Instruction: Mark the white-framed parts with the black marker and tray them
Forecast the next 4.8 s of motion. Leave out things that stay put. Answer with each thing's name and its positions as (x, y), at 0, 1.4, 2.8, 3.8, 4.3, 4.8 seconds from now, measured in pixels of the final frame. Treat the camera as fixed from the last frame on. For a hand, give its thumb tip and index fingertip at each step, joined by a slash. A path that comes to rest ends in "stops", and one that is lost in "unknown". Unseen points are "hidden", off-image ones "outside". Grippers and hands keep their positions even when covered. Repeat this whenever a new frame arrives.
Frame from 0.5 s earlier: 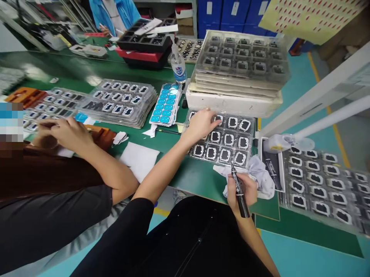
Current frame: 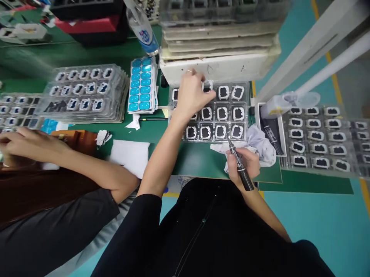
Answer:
white-framed part: (207, 87) (219, 145) stops
left hand: (212, 93)/(209, 82) (222, 146)/(222, 146) (223, 147)/(223, 147) (221, 148)/(222, 147) (225, 145)/(221, 147) (223, 147)/(220, 146)
right hand: (228, 155)/(236, 149) (225, 150)/(228, 150) (225, 150)/(227, 152) (226, 151)/(228, 151) (228, 154)/(233, 152) (226, 157)/(230, 156)

